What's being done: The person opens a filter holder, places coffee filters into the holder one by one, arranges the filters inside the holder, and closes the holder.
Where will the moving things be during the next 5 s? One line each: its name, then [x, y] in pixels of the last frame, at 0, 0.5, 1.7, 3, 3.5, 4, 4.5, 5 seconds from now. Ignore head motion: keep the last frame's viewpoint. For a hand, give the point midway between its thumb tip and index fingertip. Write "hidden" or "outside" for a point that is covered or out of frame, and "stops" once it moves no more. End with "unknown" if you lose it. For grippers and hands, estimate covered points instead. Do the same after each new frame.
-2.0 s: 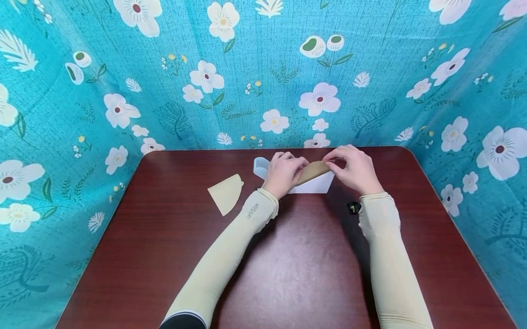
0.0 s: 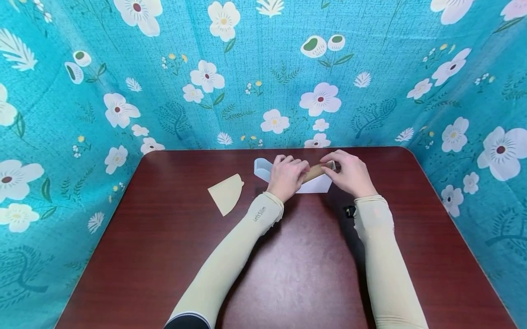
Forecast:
brown paper coffee filter: [226, 194] [226, 194] [226, 194] [227, 193] [227, 192] [230, 179] [233, 181] [239, 178]
left hand: [310, 172] [297, 168] [268, 163] [223, 189] [224, 188] [233, 175] [238, 170] [240, 167]
right hand: [326, 165] [326, 167] [324, 168] [253, 174] [255, 173] [254, 166] [253, 167] [257, 168]

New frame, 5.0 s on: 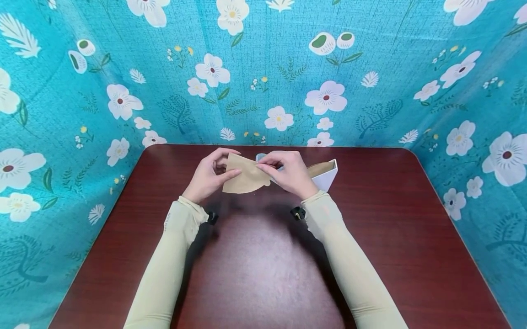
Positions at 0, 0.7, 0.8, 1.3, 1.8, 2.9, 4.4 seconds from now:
brown paper coffee filter: [245, 175] [252, 166] [253, 166] [259, 164] [265, 163] [278, 169] [311, 163]
left hand: [244, 163] [246, 162] [245, 160] [247, 159] [255, 162] [275, 170] [304, 158]
right hand: [261, 166] [270, 160] [271, 160] [276, 157] [286, 157] [290, 161] [324, 151]

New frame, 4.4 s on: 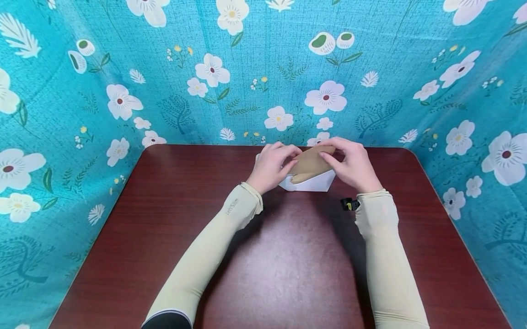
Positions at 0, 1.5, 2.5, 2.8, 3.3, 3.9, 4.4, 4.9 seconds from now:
left hand: [304, 158] [309, 155] [311, 165] [311, 169] [312, 171] [309, 169] [280, 152] [270, 159]
right hand: [324, 151] [330, 149] [327, 164] [326, 166] [326, 170] [326, 168] [332, 165] [333, 164]

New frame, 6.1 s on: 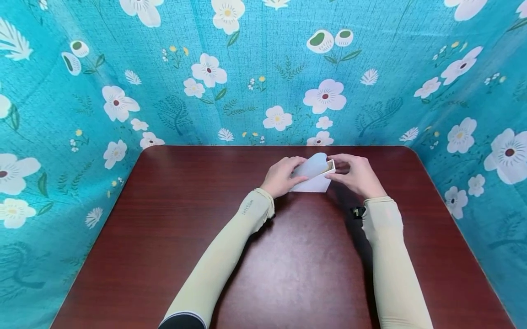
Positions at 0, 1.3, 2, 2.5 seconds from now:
white filter holder with translucent hinged lid: [311, 178] [309, 179] [291, 179] [287, 178]
left hand: [313, 170] [305, 177] [286, 179] [282, 179]
right hand: [331, 167] [326, 166] [307, 166] [303, 165]

